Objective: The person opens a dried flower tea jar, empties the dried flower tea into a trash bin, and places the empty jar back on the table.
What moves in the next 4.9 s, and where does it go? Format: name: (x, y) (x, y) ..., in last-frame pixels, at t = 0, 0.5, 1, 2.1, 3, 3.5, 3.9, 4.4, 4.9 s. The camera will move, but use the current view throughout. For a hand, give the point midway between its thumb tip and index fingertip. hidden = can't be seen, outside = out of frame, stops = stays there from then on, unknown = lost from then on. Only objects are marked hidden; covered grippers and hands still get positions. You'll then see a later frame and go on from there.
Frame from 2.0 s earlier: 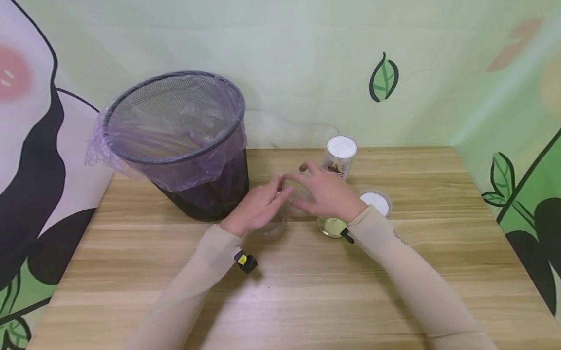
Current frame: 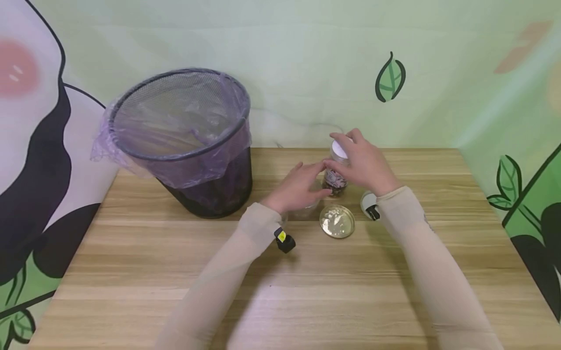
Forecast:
tall clear flower tea jar with floral label: (336, 174) (344, 163) (309, 181) (304, 213) (300, 206) (303, 209) (305, 209) stops
clear screw lid with white liner: (343, 149) (350, 138) (315, 157) (311, 193) (307, 179) (311, 183) (315, 185) (316, 188) (330, 184)
left hand: (324, 175) (328, 168) (318, 171) (313, 208) (309, 200) (310, 210) (311, 210) (312, 213) (314, 217)
right hand: (321, 150) (325, 139) (289, 160) (287, 191) (306, 173) (295, 184) (292, 189) (292, 192) (306, 190)

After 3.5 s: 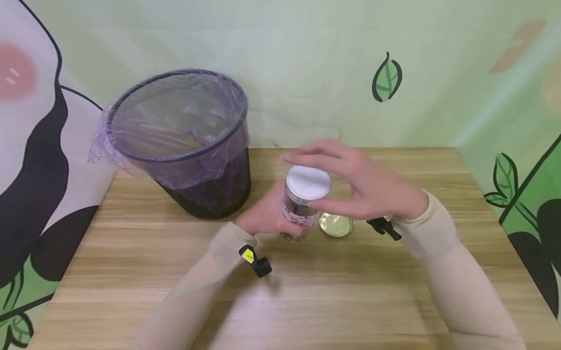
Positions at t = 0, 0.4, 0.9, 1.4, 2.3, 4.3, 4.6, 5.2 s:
tall clear flower tea jar with floral label: (301, 209) (303, 209) (303, 210) (305, 213) (310, 191) (340, 195) (337, 194) (327, 189)
clear screw lid with white liner: (309, 183) (313, 185) (314, 188) (327, 183) (351, 146) hidden hidden (347, 191)
left hand: (309, 210) (309, 210) (310, 213) (313, 217) (320, 192) (341, 194) (338, 193) (330, 190)
right hand: (293, 184) (290, 189) (290, 192) (304, 190) (338, 152) (330, 180) (324, 182) (329, 188)

